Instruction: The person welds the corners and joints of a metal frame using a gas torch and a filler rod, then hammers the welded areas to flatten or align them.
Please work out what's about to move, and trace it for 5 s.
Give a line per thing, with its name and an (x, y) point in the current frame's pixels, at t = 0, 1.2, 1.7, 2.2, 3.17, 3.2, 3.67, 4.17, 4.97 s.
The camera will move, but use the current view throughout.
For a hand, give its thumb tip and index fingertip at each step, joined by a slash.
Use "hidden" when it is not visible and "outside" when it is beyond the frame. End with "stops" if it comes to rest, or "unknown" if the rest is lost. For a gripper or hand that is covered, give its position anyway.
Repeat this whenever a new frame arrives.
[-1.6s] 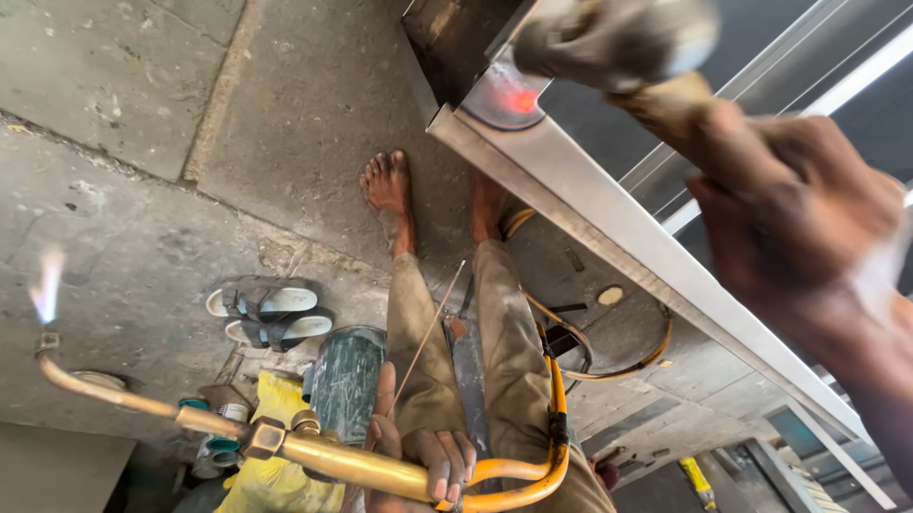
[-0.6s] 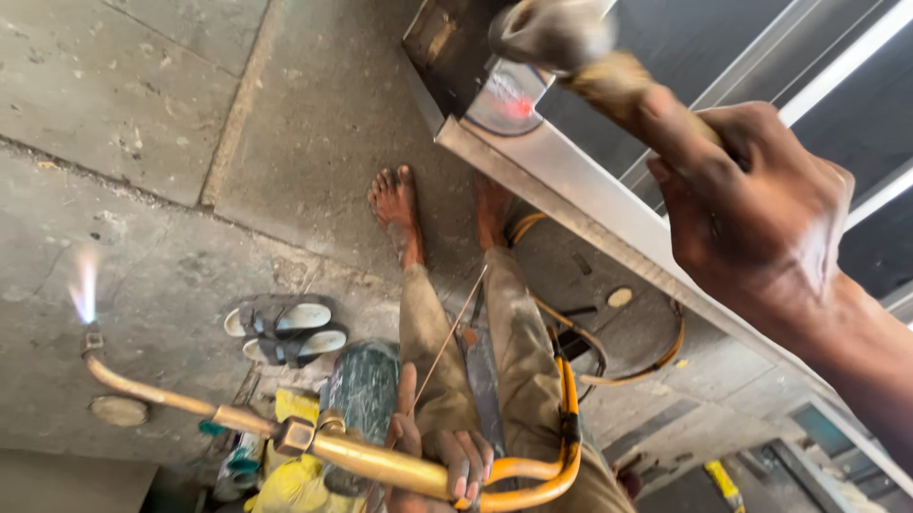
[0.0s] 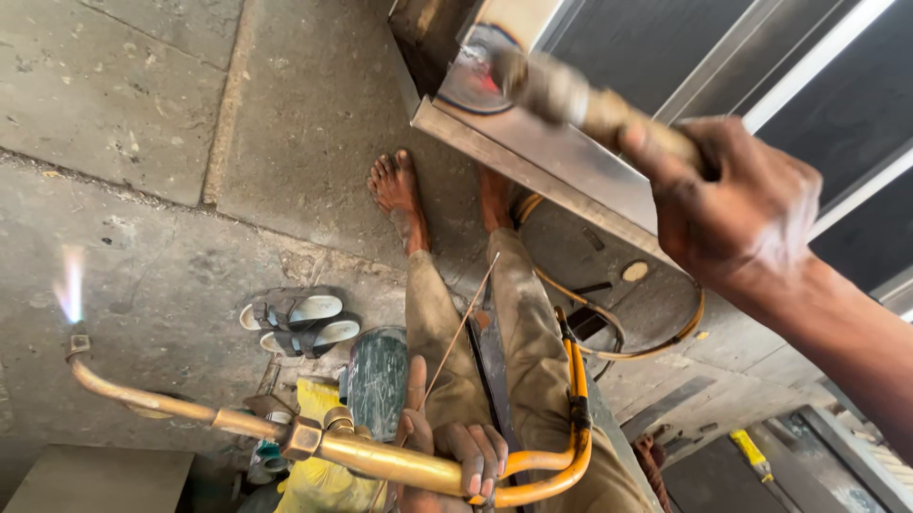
ball-peen hammer with wooden handle: (606, 117) (655, 122) (629, 129) outside hidden hidden hidden outside (584, 119)
brass gas torch with orange hoses: (305, 439) (554, 359) (514, 390) (574, 336) (647, 260) (650, 257) (633, 288) (330, 443) (328, 409)
thin copper filler rod: (435, 378) (545, 421) (517, 447) (574, 405) (647, 352) (647, 352) (635, 369) (450, 414) (436, 426)
left hand: (406, 430)/(423, 370) (540, 396)/(539, 357) (553, 381)/(553, 345) (587, 373)/(593, 338) (652, 326)/(656, 302) (652, 327)/(657, 303) (637, 368)/(648, 347) (441, 484)/(421, 417) (436, 462)/(425, 399)
right hand: (670, 157)/(638, 136) (673, 141)/(632, 94) (652, 152)/(613, 107) outside (657, 327)/(646, 283) (662, 330)/(654, 288) (651, 341)/(640, 289) (690, 20)/outside (567, 167)/(590, 44)

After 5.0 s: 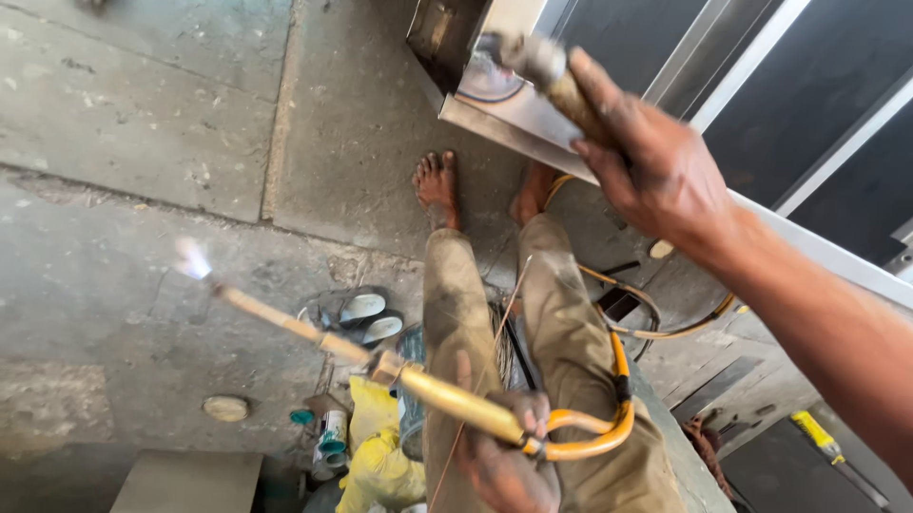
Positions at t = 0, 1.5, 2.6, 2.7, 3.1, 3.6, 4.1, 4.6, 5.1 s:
ball-peen hammer with wooden handle: (571, 97) outside (879, 344) (863, 355) (891, 334) outside outside stops
brass gas torch with orange hoses: (388, 368) (789, 341) (749, 372) (774, 387) (826, 430) (824, 357) (756, 377) (747, 367) (770, 359)
thin copper filler rod: (479, 378) (789, 389) (776, 402) (796, 421) (842, 449) (842, 423) (792, 427) (802, 409) (823, 403)
left hand: (482, 405)/(468, 357) (808, 399)/(771, 351) (795, 417)/(760, 371) (812, 429)/(779, 383) (857, 461)/(824, 419) (856, 416)/(839, 383) (797, 416)/(783, 382) (808, 398)/(784, 365) (829, 390)/(808, 355)
right hand: (564, 138)/(565, 40) outside (883, 373)/(881, 331) (876, 365)/(863, 329) (888, 359)/(878, 319) outside (897, 259)/(892, 231) (877, 244)/(880, 230) (876, 244)/(879, 228)

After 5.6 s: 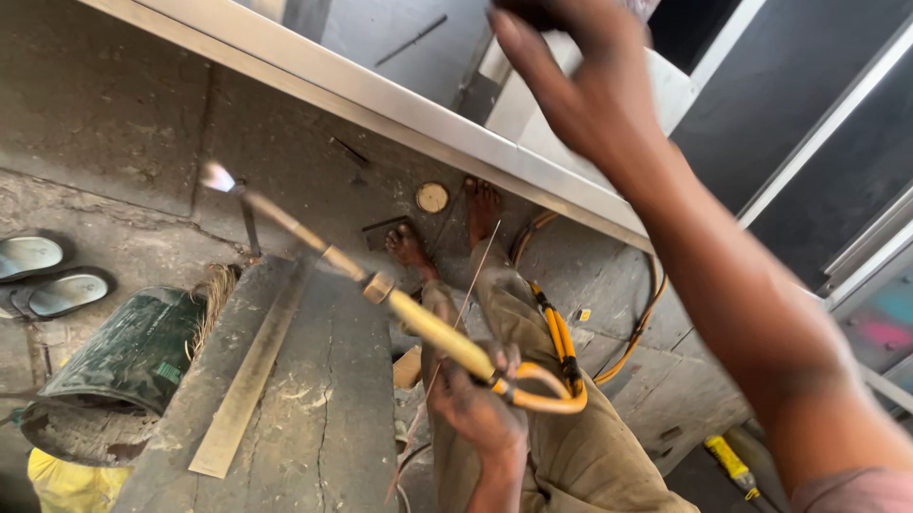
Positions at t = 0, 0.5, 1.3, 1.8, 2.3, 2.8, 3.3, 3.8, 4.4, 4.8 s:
brass gas torch with orange hoses: (379, 288) (465, 252) (655, 184) (719, 220) (649, 219) (579, 246) (577, 235) stops
thin copper filler rod: (439, 356) (492, 352) (280, 288) (248, 291) (324, 177) (373, 138) (387, 132) (375, 138) (386, 134) (387, 128)
left hand: (448, 350)/(447, 310) (506, 323)/(537, 310) (308, 261)/(310, 230) (292, 254)/(292, 225) (401, 158)/(398, 141) (466, 143)/(458, 131) (469, 135)/(456, 131) (469, 141)/(463, 137) (464, 142)/(464, 135) (463, 137)/(461, 127)
right hand: (489, 17)/outside (587, 263)/(590, 217) (636, 214)/(647, 207) (687, 246)/(692, 245) (624, 243)/(627, 252) (567, 271)/(577, 266) (565, 261)/(577, 252) stops

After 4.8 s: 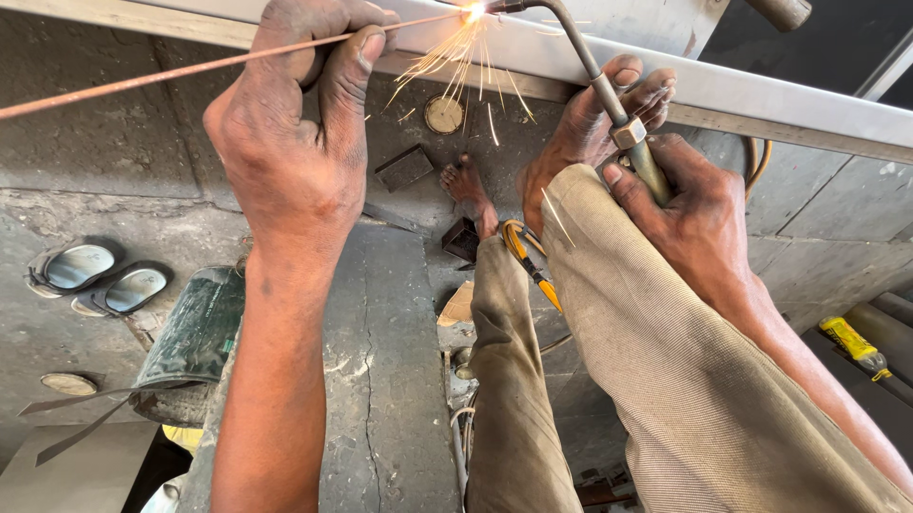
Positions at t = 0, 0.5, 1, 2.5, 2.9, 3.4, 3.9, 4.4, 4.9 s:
ball-peen hammer with wooden handle: (773, 9) (773, 9) (773, 9) (773, 9) (773, 9) (773, 9) outside (583, 13) (554, 1)
brass gas torch with orange hoses: (629, 133) (626, 136) (624, 136) (623, 132) (784, 92) (396, 200) (351, 281) (430, 317) (437, 306)
thin copper filler rod: (233, 60) (228, 57) (232, 58) (241, 47) (345, 187) (474, 285) (462, 259) (522, 297) (522, 299)
left hand: (373, 38)/(364, 20) (368, 44)/(355, 24) (363, 43)/(355, 29) (364, 45)/(356, 25) (365, 156)/(363, 89) (535, 203)/(549, 149) (459, 289)/(462, 237) (506, 323)/(516, 270) (509, 324)/(519, 269)
right hand: (609, 178)/(628, 159) (608, 181)/(626, 160) (603, 181)/(624, 160) (603, 180)/(620, 162) (707, 143)/(727, 128) outside outside (619, 13)/outside (598, 18)/outside

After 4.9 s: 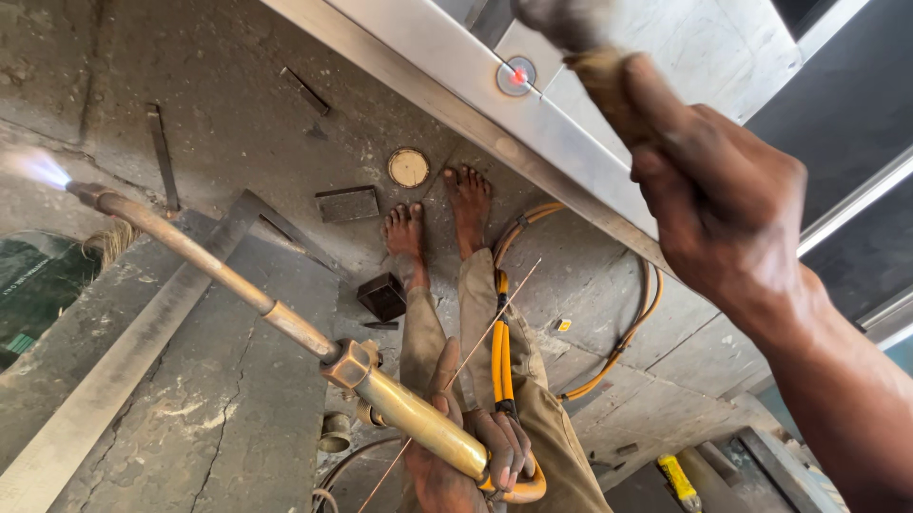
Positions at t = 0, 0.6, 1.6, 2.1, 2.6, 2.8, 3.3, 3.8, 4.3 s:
ball-peen hammer with wooden handle: (621, 100) (615, 135) (628, 167) (694, 97) (712, 107) stops
brass gas torch with orange hoses: (351, 365) (334, 351) (308, 357) (309, 347) (735, 281) (877, 252) (735, 235) (681, 194) (678, 177)
thin copper filler rod: (449, 382) (433, 377) (422, 382) (416, 390) (395, 361) (379, 339) (62, 43) (330, 206) (347, 206)
left hand: (430, 407)/(455, 347) (420, 398)/(447, 344) (406, 403)/(435, 371) (417, 403)/(446, 434) (609, 332)/(627, 352) (418, 326)/(432, 281) (381, 70)/(382, 22) (477, 142)/(486, 108) (442, 158)/(437, 132)
right hand: (630, 135)/(628, 76) (634, 171)/(636, 109) (650, 190)/(654, 133) (686, 121)/(718, 75) (683, 340)/(698, 276) (829, 293)/(813, 273) (707, 266)/(731, 254) (659, 221)/(670, 207) (653, 209)/(679, 190)

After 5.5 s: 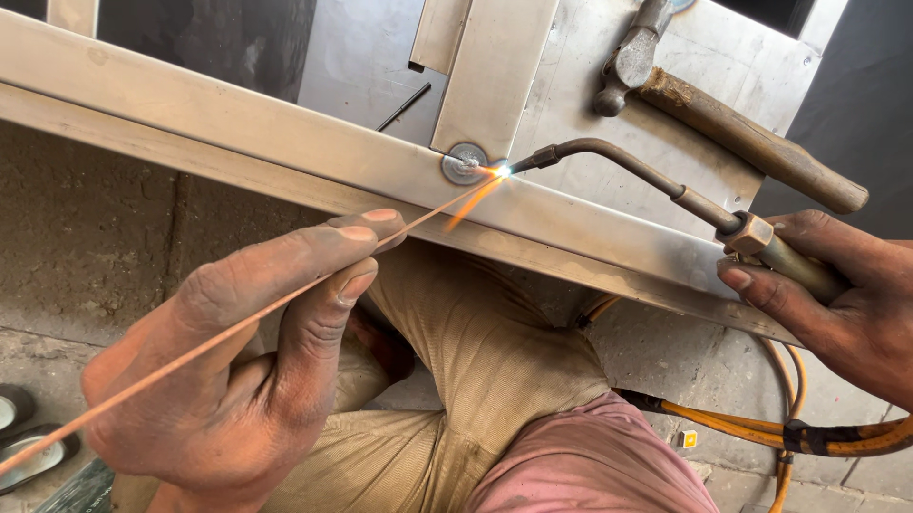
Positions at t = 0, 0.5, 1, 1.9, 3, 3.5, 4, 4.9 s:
thin copper filler rod: (250, 321) (248, 314) (249, 313) (254, 302) (250, 290) (241, 284) (246, 274) (242, 270)
left hand: (360, 255)/(338, 222) (361, 249)/(338, 220) (356, 246)/(332, 217) (362, 243)/(340, 213) (366, 226)/(341, 205) (369, 225)/(344, 198) (368, 221)/(342, 200) (365, 218)/(347, 192)
right hand: (724, 277)/(741, 253) (722, 278)/(742, 254) (727, 279)/(743, 251) (723, 277)/(746, 254) (732, 269)/(755, 238) (731, 267)/(751, 238) (728, 264)/(748, 234) (723, 269)/(746, 243)

